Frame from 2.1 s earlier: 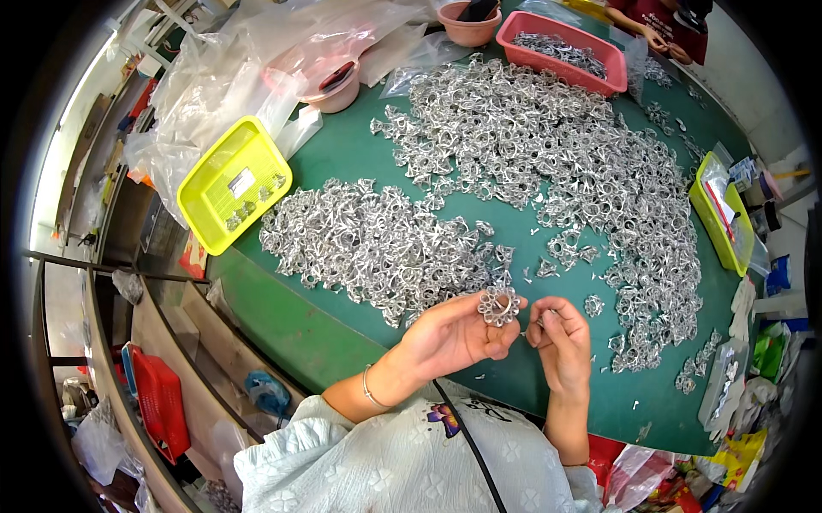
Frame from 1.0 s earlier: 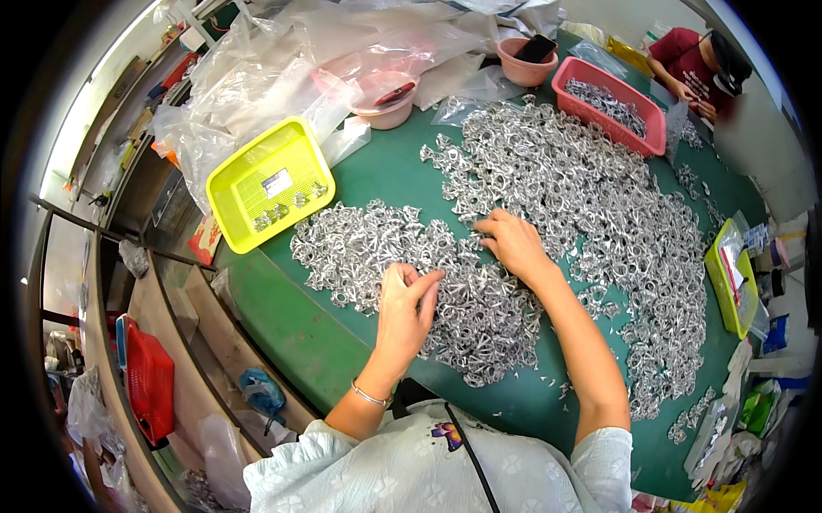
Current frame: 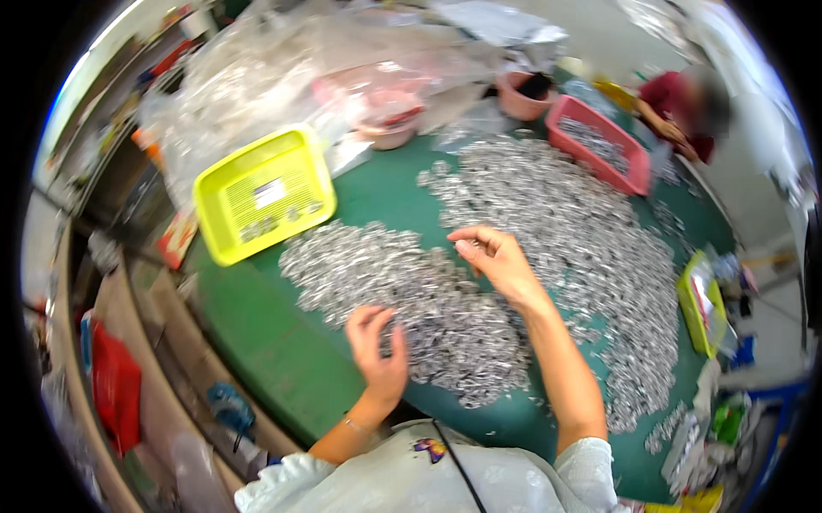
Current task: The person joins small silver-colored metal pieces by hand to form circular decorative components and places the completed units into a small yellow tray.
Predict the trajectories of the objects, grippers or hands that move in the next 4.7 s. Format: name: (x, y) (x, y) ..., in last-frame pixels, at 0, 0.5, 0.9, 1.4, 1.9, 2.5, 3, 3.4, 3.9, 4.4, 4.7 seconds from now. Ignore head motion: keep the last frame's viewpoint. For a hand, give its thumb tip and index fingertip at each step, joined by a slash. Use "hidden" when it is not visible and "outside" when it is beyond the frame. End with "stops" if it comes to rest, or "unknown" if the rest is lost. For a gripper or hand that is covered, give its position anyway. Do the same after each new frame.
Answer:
silver filigree ring: hidden hidden hidden (597, 333) (581, 381) (580, 416) (579, 416) (581, 416) (581, 417) (580, 408) (571, 393)
left hand: (394, 329)/(390, 312) (375, 349)/(349, 330) (374, 350)/(345, 332) (390, 366)/(375, 349) (558, 404)/(570, 368) (568, 435)/(585, 396) (567, 436)/(586, 397) (568, 436)/(586, 397) (564, 438)/(581, 396) (564, 428)/(580, 390) (559, 415)/(570, 375)
right hand: (455, 250)/(450, 243) (654, 277)/(645, 278) (665, 231)/(669, 225) (601, 355)/(603, 338) (568, 395)/(587, 368) (566, 428)/(588, 399) (564, 431)/(588, 401) (564, 432)/(587, 401) (569, 435)/(587, 399) (573, 426)/(587, 390) (566, 410)/(577, 374)

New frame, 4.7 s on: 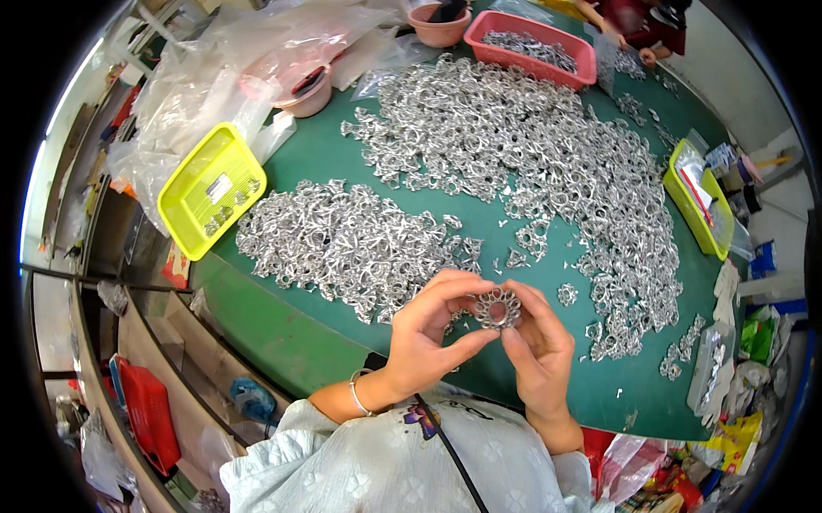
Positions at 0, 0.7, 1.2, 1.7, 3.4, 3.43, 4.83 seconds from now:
silver filigree ring: (497, 308) (380, 290) hidden hidden hidden hidden hidden
silver filigree ring: (566, 294) (566, 294) (566, 294) (562, 291) (573, 345) (590, 345) (597, 377)
left hand: (493, 338)/(489, 284) (402, 329)/(358, 266) (407, 295)/(393, 254) (393, 287)/(412, 258) (548, 359)/(567, 325) (547, 361)/(567, 328) (582, 390)/(607, 359)
right hand: (503, 332)/(507, 285) (405, 314)/(394, 259) (476, 301)/(476, 275) (558, 303)/(567, 280) (585, 354)/(594, 348) (603, 356)/(611, 351) (596, 387)/(612, 346)

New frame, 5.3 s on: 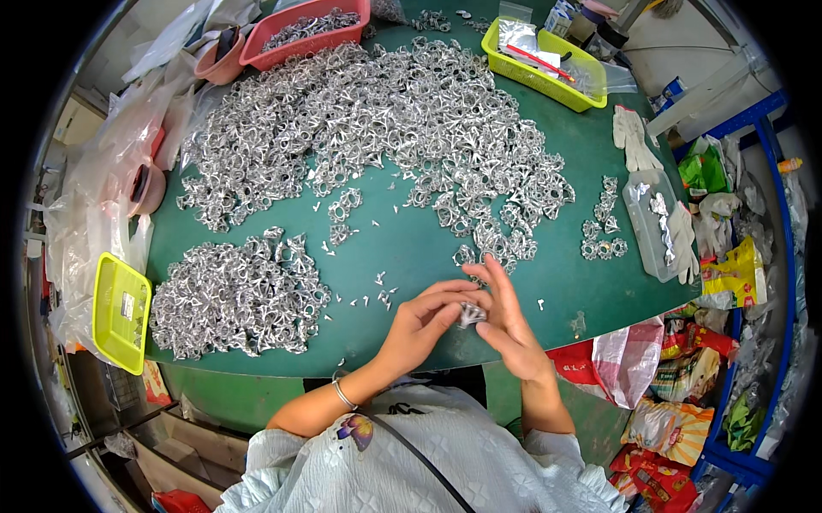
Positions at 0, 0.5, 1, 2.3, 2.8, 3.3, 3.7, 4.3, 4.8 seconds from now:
silver filigree ring: (470, 314) (445, 296) (450, 286) (448, 306) (391, 288) hidden hidden hidden hidden
silver filigree ring: hidden (501, 254) (492, 277) (473, 305) (407, 284) (343, 306) hidden hidden hidden
silver filigree ring: hidden hidden hidden hidden (489, 272) (489, 272) (500, 286) (489, 286) (457, 292)
silver filigree ring: hidden hidden hidden hidden (471, 290) (471, 290) (471, 290) (467, 290) (432, 315)
left hand: (459, 312)/(471, 293) (444, 312)/(440, 277) (452, 312)/(438, 253) (457, 323)/(462, 287) (396, 299)/(395, 285) (315, 312)/(326, 288) (352, 318)/(358, 293) (351, 289)/(342, 261) (438, 335)/(434, 285)
right hand: (479, 321)/(490, 257) (496, 258)/(511, 240) (493, 299)/(498, 257) (447, 311)/(487, 307) (490, 295)/(501, 271) (498, 288)/(503, 273) (504, 298)/(511, 292) (484, 294)/(487, 283) (466, 302)/(452, 294)

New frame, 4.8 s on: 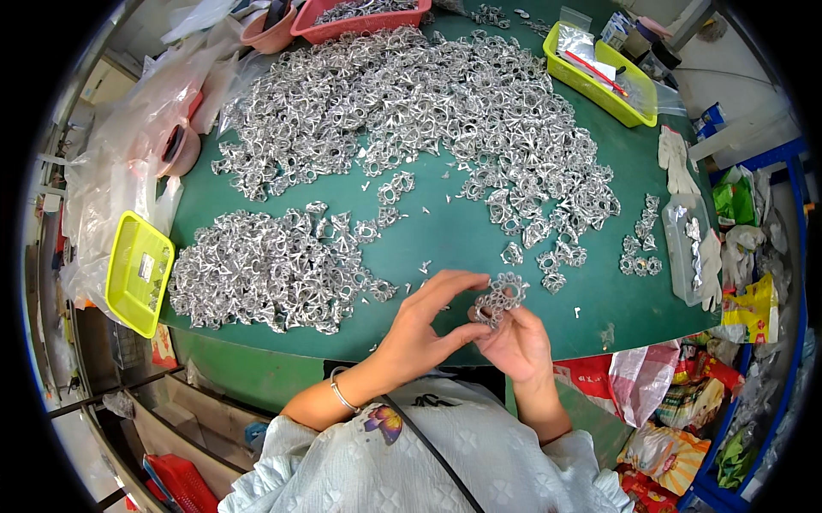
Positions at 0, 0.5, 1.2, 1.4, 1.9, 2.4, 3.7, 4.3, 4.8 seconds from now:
silver filigree ring: (507, 290) (510, 301) (514, 303) (515, 303) (515, 302) (490, 295) hidden hidden hidden
silver filigree ring: (488, 310) (483, 316) (487, 315) (488, 315) (491, 315) (469, 298) hidden hidden hidden
left hand: (483, 330)/(487, 280) (484, 344)/(487, 286) (482, 340)/(479, 290) (482, 339)/(482, 292) (485, 341)/(486, 286) (450, 321)/(453, 267) (434, 324)/(461, 277) (379, 305)/(376, 270) (418, 275)/(423, 239)
right hand: (510, 300)/(498, 291) (513, 300)/(490, 294) (511, 303)/(494, 294) (512, 303)/(496, 294) (510, 307)/(489, 290) (481, 295)/(475, 281) (443, 300)/(443, 286) (546, 291)/(567, 280) (517, 287)/(523, 259)

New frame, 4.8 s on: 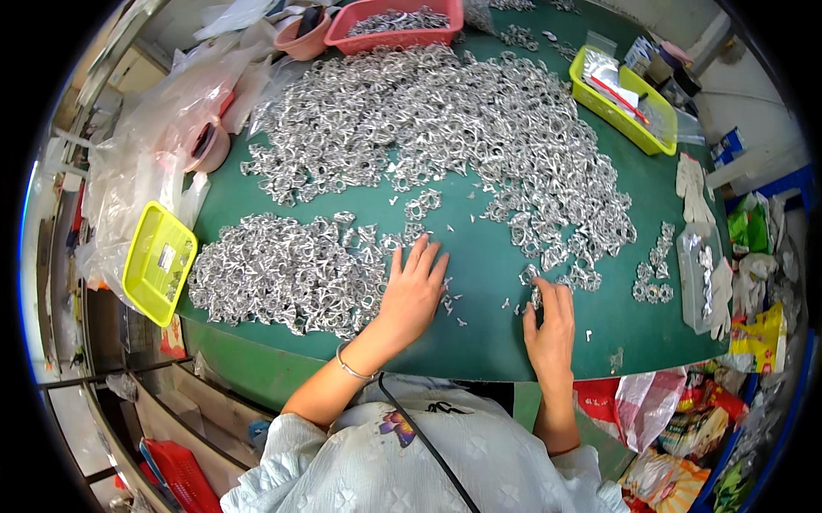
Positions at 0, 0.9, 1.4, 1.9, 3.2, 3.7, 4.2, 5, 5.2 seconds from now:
silver filigree ring: hidden (423, 216) (448, 223) (488, 261) (507, 327) (481, 342) (469, 352) (469, 368) (520, 376)
silver filigree ring: hidden (371, 244) (371, 244) (401, 243) (482, 309) (438, 336) (414, 348) (379, 367) (392, 380)
left hand: (439, 290)/(446, 256) (422, 293)/(410, 261) (422, 275)/(412, 247) (442, 251)/(438, 218) (459, 326)/(454, 264) (460, 337)/(459, 287) (449, 340)/(449, 292) (445, 348)/(438, 294) (466, 365)/(468, 307)
right hand: (534, 308)/(541, 282) (426, 225)/(423, 211) (462, 221)/(464, 217) (496, 261)/(487, 252) (519, 284)/(509, 295) (500, 305)/(452, 285) (474, 305)/(441, 305) (484, 318)/(438, 322) (512, 315)/(473, 323)

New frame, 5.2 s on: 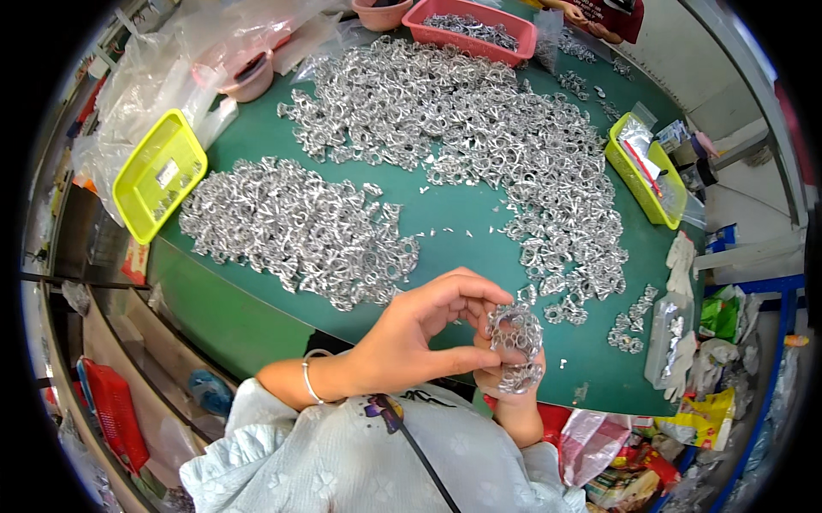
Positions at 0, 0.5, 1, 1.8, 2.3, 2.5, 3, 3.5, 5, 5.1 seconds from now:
silver filigree ring: (518, 377) (567, 391) (567, 378) (558, 387) (555, 384) (554, 378) (508, 307) (508, 291) (513, 307) (507, 306)
silver filigree ring: (512, 330) (543, 348) (536, 335) (527, 335) (530, 332) (530, 328) (484, 165) hidden hidden hidden
silver filigree ring: hidden hidden hidden hidden hidden hidden hidden (527, 212) (482, 282) (479, 279)
left hand: (488, 352)/(503, 300) (515, 335)/(532, 320) (507, 321)/(526, 310) (502, 321)/(525, 314) (502, 323)/(526, 310) (505, 313)/(527, 304) (483, 152)/(485, 158) (527, 221)/(538, 201) (469, 300)/(480, 262) (464, 292)/(474, 260)
right hand: (521, 321)/(488, 320) (557, 340)/(520, 340) (555, 338)/(536, 326) (551, 347)/(551, 359) (549, 345)/(546, 354) (544, 339)/(541, 345) (507, 289)/(498, 285) (510, 283)/(506, 270) (507, 300)/(501, 278) (500, 293)/(495, 273)

